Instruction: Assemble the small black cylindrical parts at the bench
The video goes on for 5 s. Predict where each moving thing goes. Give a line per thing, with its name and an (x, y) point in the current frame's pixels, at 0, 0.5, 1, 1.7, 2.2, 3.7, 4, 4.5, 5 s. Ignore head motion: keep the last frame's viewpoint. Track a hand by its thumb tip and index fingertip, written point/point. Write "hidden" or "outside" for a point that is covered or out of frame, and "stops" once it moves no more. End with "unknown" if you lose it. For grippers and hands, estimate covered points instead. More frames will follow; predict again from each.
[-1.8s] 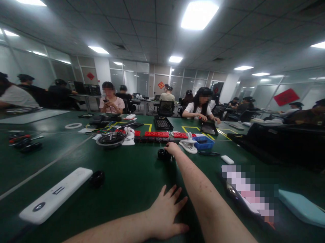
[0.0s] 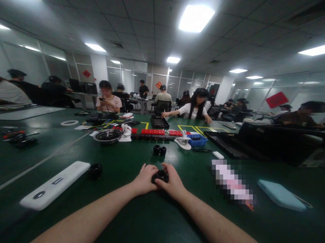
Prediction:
right hand: (158, 182)/(161, 165) (157, 182)/(162, 162) (161, 183)/(163, 160) (158, 180)/(164, 161) stops

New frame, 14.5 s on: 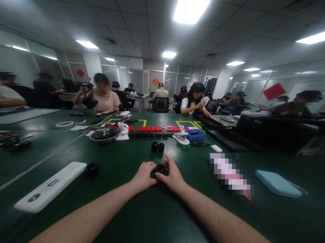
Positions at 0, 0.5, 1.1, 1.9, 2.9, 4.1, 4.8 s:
black cylindrical body: (157, 173) (158, 173) (158, 173) (158, 173) (158, 173) (152, 167) (122, 169)
black cylindrical ring cap: (161, 168) (161, 168) (162, 169) (162, 168) (162, 168) (171, 166) (169, 171)
left hand: (159, 178)/(159, 170) (159, 179)/(159, 170) (159, 179)/(159, 170) (161, 179)/(160, 170) (160, 179)/(159, 170) (156, 172)/(151, 164) (121, 176)/(125, 162)
right hand: (158, 174)/(164, 155) (158, 174)/(165, 154) (158, 175)/(164, 155) (163, 174)/(163, 155) (160, 174)/(164, 155) (173, 161)/(172, 154) (170, 161)/(167, 159)

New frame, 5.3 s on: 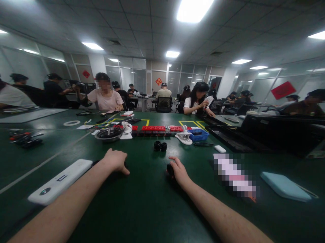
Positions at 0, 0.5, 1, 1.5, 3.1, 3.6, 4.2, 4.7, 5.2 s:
black cylindrical body: (122, 168) (118, 170) (115, 172) (115, 172) (114, 168) (114, 168) (114, 166) (112, 166) (102, 169)
black cylindrical ring cap: (170, 170) (170, 171) (164, 171) (158, 172) (114, 165) (114, 164) (114, 163) (112, 163) (102, 166)
left hand: (125, 172)/(127, 162) (121, 173)/(124, 161) (168, 185)/(168, 164) (162, 176)/(160, 167) (117, 170)/(118, 164) (117, 169)/(119, 161) (117, 169)/(117, 163) (115, 169)/(116, 160) (117, 172)/(117, 165)

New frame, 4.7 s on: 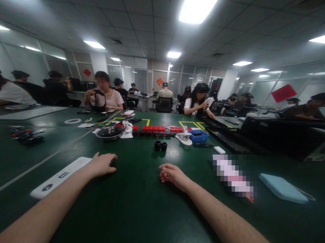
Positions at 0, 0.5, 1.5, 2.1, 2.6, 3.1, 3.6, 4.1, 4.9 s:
black cylindrical body: (113, 165) (103, 167) (81, 173) (74, 175) (74, 175) (74, 175) (74, 175) hidden hidden
black cylindrical ring cap: (113, 161) (103, 164) (81, 170) (73, 171) (73, 171) (73, 171) (73, 171) hidden hidden
long white power bank: (63, 176) (63, 176) (63, 176) outside outside (16, 233) (3, 234) outside outside
left hand: (116, 168)/(117, 159) (118, 170)/(118, 164) (81, 177)/(86, 168) outside outside (21, 241)/(22, 213) (10, 241)/(9, 214) (8, 219)/outside outside

